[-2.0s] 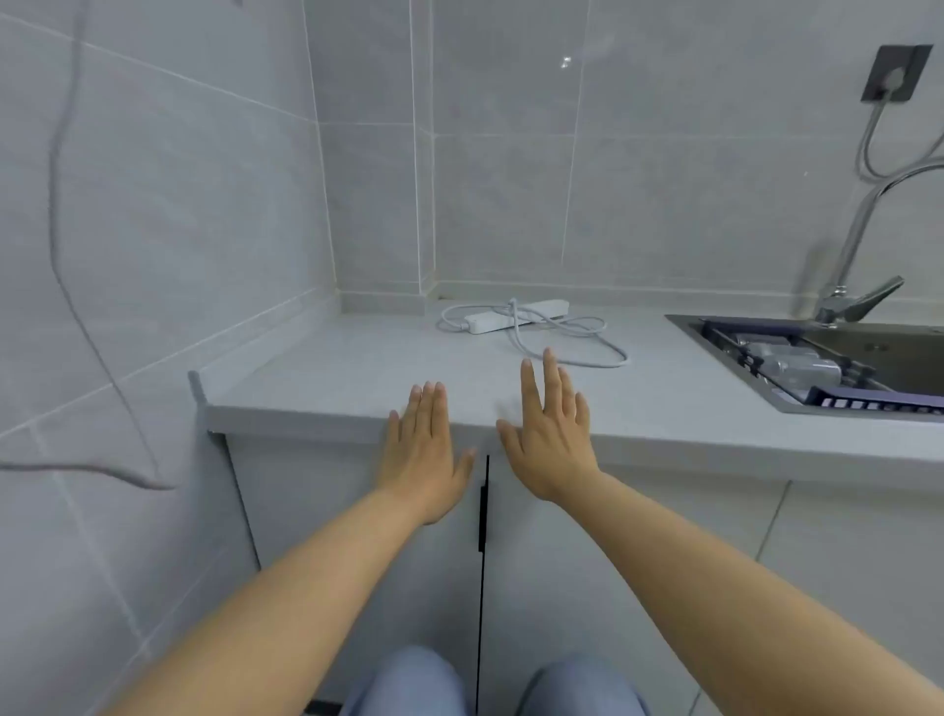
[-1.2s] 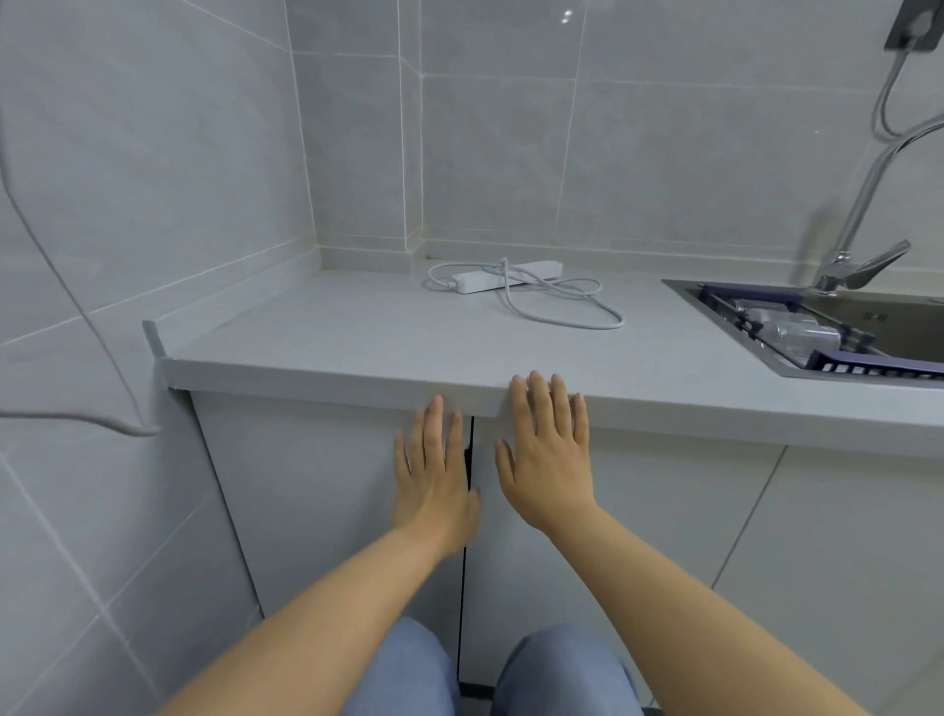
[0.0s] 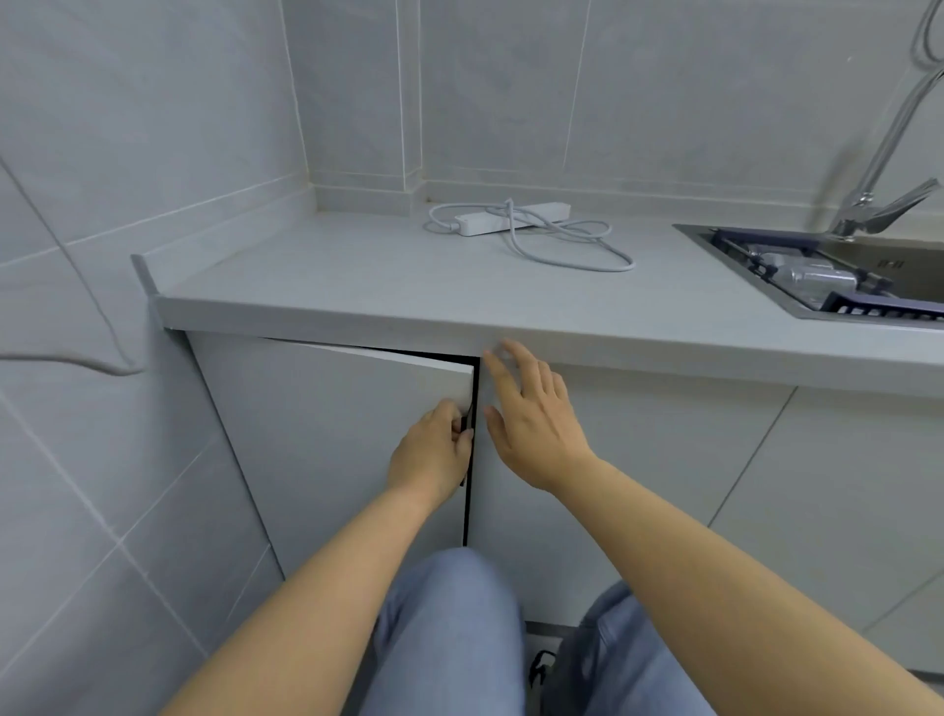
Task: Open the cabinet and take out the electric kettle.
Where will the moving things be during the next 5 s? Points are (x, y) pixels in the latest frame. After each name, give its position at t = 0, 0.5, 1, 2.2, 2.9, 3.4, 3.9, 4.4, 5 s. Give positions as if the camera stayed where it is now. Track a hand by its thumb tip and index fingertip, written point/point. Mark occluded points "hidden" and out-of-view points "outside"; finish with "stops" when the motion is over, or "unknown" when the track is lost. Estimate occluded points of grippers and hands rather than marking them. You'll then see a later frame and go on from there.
white cabinet door with black handle: (347, 472) (331, 491) (338, 521) (299, 569) (228, 625) (179, 591) (181, 585) (117, 550) (117, 550)
left hand: (468, 427)/(458, 432) (438, 459)/(441, 464) (378, 412)/(397, 390) (251, 393)/(244, 405) (133, 440)/(122, 461) (55, 454)/(80, 430) (17, 434)/(71, 418) (139, 429)/(137, 438) (294, 458)/(299, 465)
right hand: (492, 409)/(493, 355) (458, 411)/(443, 377) (441, 447)/(424, 406) (304, 548)/(286, 506) (69, 640)/(20, 591) outside outside (121, 546)/(130, 552) (326, 460)/(333, 477)

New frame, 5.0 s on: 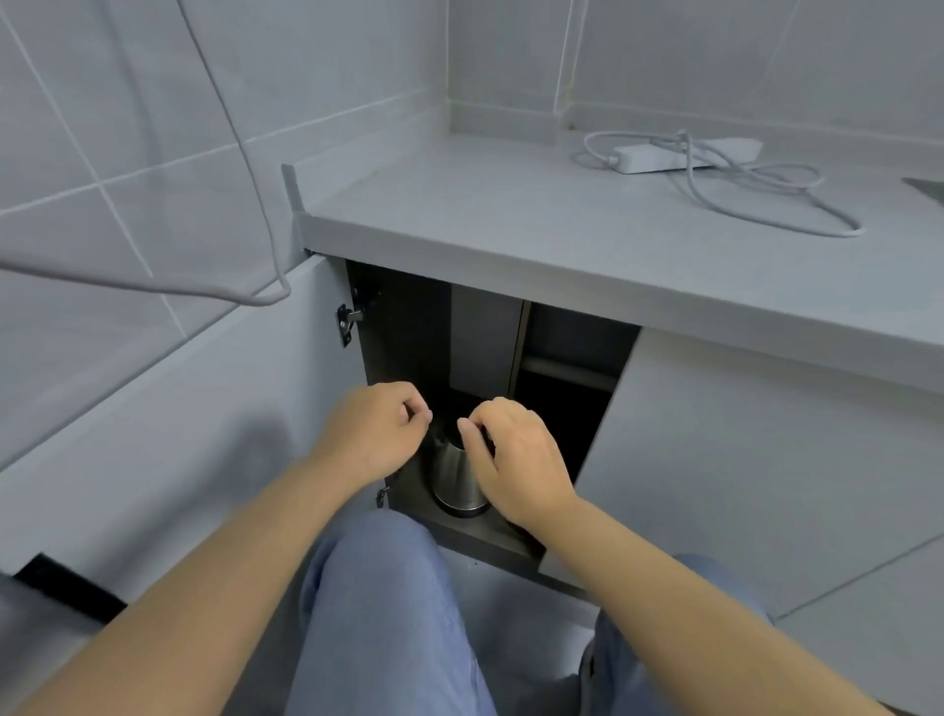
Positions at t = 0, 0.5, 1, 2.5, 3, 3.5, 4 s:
stainless steel electric kettle: (459, 469) (459, 469) (459, 469) (459, 469) (479, 468) (477, 445) (477, 406)
left hand: (426, 408)/(430, 416) (473, 444)/(477, 424) (470, 442)/(485, 435) (478, 405)/(492, 402) (471, 404)/(485, 402) (468, 416)/(480, 412) (477, 444)/(477, 450)
right hand: (463, 419)/(466, 436) (530, 424)/(531, 441) (519, 417)/(526, 439) (491, 466)/(513, 440) (491, 470)/(504, 467) (504, 447)/(513, 443) (509, 415)/(519, 413)

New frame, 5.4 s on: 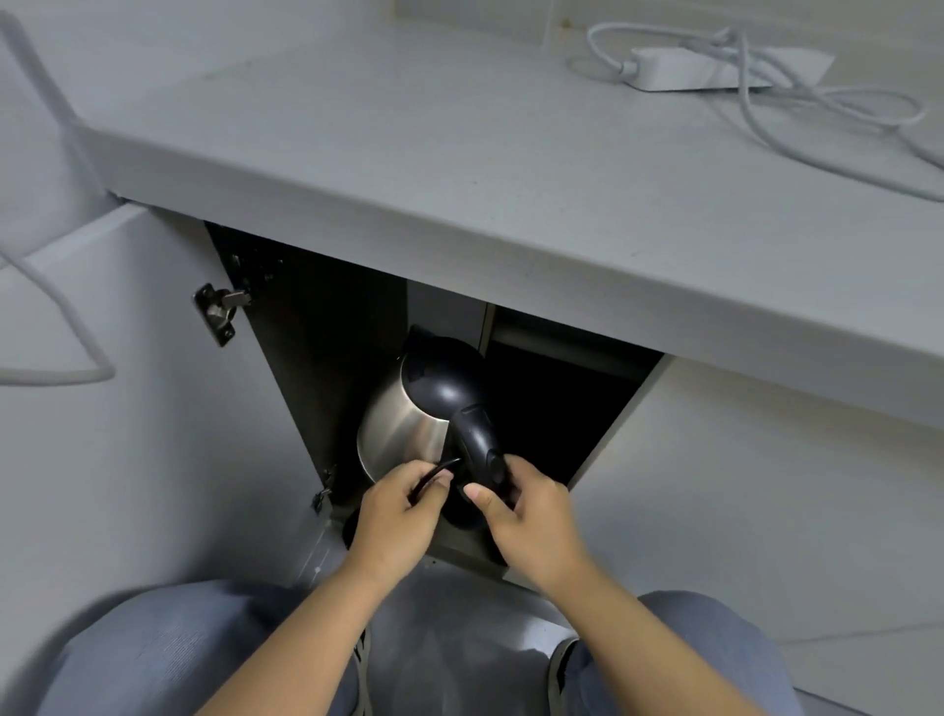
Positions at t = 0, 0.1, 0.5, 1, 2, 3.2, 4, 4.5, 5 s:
stainless steel electric kettle: (425, 409) (423, 423) (468, 597) hidden hidden hidden hidden hidden hidden
round black kettle base with power cord: (357, 531) (354, 550) outside outside outside outside hidden outside outside
left hand: (447, 471)/(459, 479) (452, 466)/(467, 476) (492, 476)/(507, 548) (597, 624)/(579, 596) (536, 713)/outside outside outside outside outside
right hand: (469, 484)/(484, 482) (473, 484)/(483, 480) (483, 517)/(492, 511) (534, 645)/(505, 600) (633, 676)/(640, 649) outside outside outside outside

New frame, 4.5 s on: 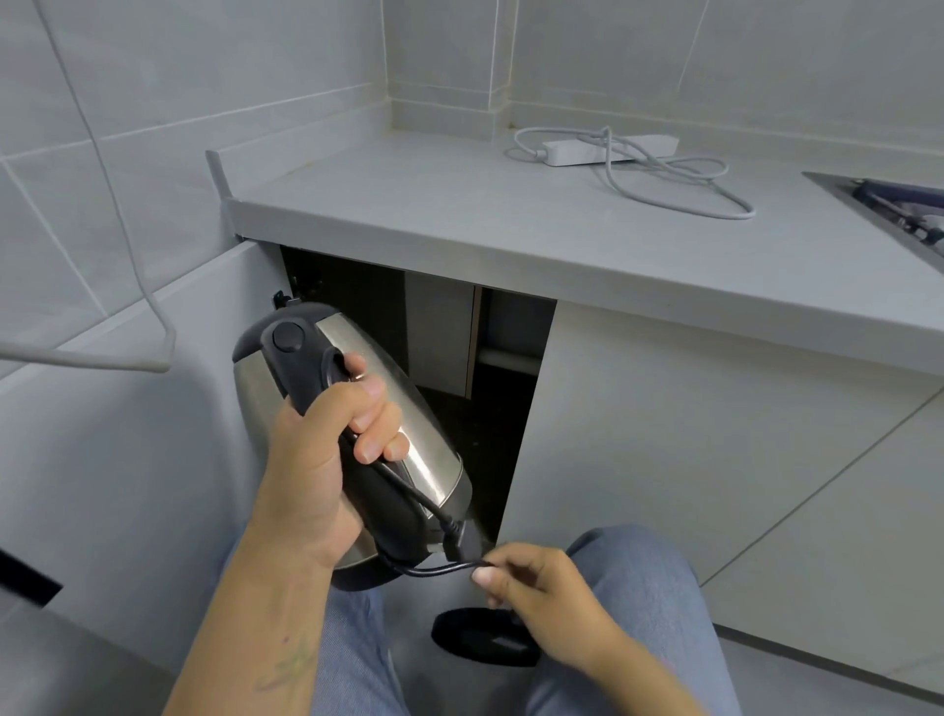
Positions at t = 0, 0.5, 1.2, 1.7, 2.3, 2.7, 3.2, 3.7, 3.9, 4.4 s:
stainless steel electric kettle: (351, 443) (349, 428) (417, 470) (441, 496) (409, 438) (414, 427) (459, 294) (506, 154) (515, 111) (546, 42)
round black kettle base with power cord: (485, 636) (501, 540) (548, 548) (539, 545) (522, 522) (542, 549) (711, 382) (765, 201) (778, 149) (766, 128)
left hand: (380, 388)/(369, 370) (398, 413)/(391, 392) (469, 466)/(461, 428) (475, 499)/(475, 493) (437, 472)/(444, 438) (432, 458)/(434, 423) (469, 308)/(475, 279) (537, 92)/(529, 97) (546, 23)/(531, 37) outside
right hand: (475, 568)/(475, 587) (473, 510)/(470, 495) (457, 476)/(501, 432) (470, 479)/(488, 443) (526, 485)/(525, 440) (565, 489)/(569, 488) (740, 346)/(740, 329) (823, 159)/(814, 143) (842, 91)/(830, 84) (838, 78)/(825, 72)

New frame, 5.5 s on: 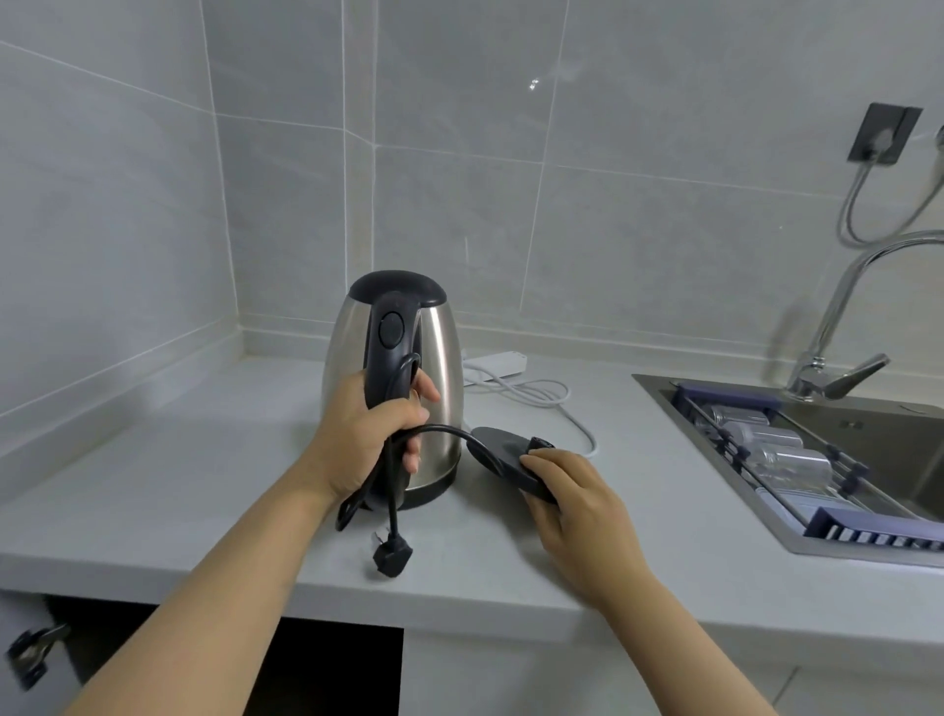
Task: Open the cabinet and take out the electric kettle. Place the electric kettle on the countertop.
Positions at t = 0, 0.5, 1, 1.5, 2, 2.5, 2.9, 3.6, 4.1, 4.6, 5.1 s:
white cabinet door with black handle: (29, 657) (29, 657) (29, 657) (29, 657) (29, 657) (29, 657) outside outside outside outside outside
stainless steel electric kettle: (392, 388) (388, 364) (381, 360) stops
round black kettle base with power cord: (519, 462) (529, 472) (531, 473) (521, 478) (530, 487) stops
left hand: (423, 409)/(431, 402) (427, 372)/(428, 371) (432, 412)/(394, 360) (392, 477)/(354, 413) (249, 523)/(236, 539) outside outside outside outside outside/(138, 621) (247, 690)/(209, 545)
right hand: (531, 491)/(525, 463) (522, 503)/(513, 479) (502, 505)/(510, 464) (518, 490)/(517, 479) (411, 515)/(439, 556) (56, 616)/(89, 653) outside outside outside outside outside/(363, 561)

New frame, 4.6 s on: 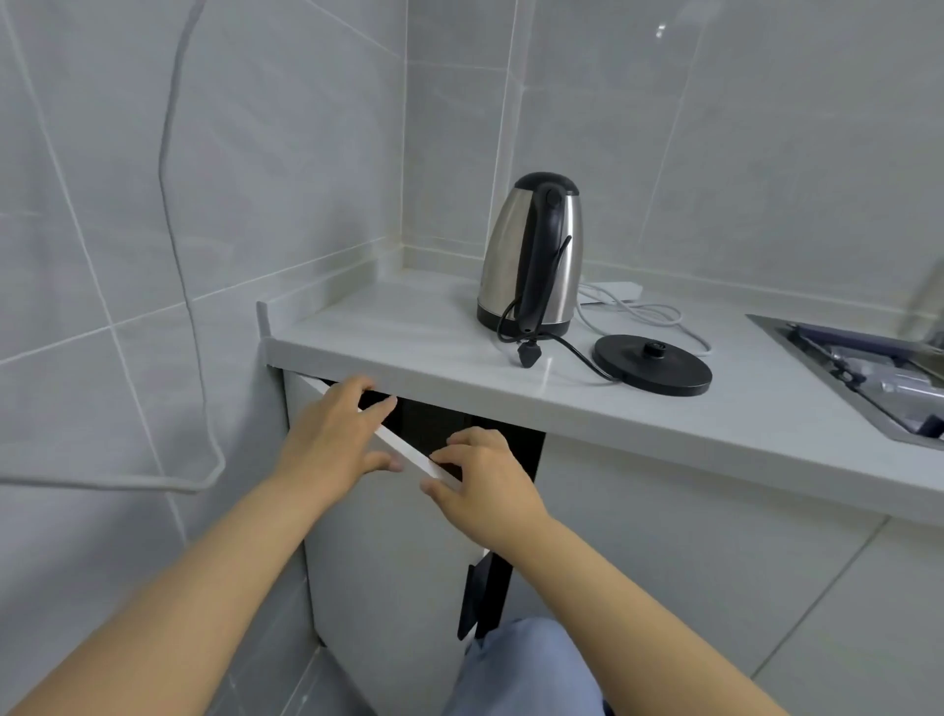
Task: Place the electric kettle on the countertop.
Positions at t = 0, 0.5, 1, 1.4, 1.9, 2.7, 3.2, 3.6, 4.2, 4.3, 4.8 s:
white cabinet door with black handle: (391, 568) (399, 532) (396, 536) (396, 539) (393, 529) stops
round black kettle base with power cord: (652, 363) (652, 363) (652, 363) (652, 363) (652, 363) (652, 363) (652, 363) (652, 363) (630, 354) (622, 353) (578, 342)
left hand: (404, 459)/(391, 388) (451, 443)/(424, 358) (465, 423)/(424, 365) (460, 421)/(424, 366) (459, 420)/(424, 370) (462, 386)/(446, 367) (541, 362)/(529, 336) (563, 353)/(511, 287) (546, 315)/(519, 267) (543, 314)/(519, 268) (519, 316)/(500, 288)
right hand: (423, 476)/(432, 454) (493, 456)/(532, 374) (525, 453)/(535, 390) (538, 437)/(536, 390) (547, 444)/(536, 390) (536, 416)/(538, 402) (610, 388)/(615, 368) (621, 359)/(657, 333) (613, 347)/(641, 328) (611, 342)/(631, 329) (573, 337)/(582, 319)

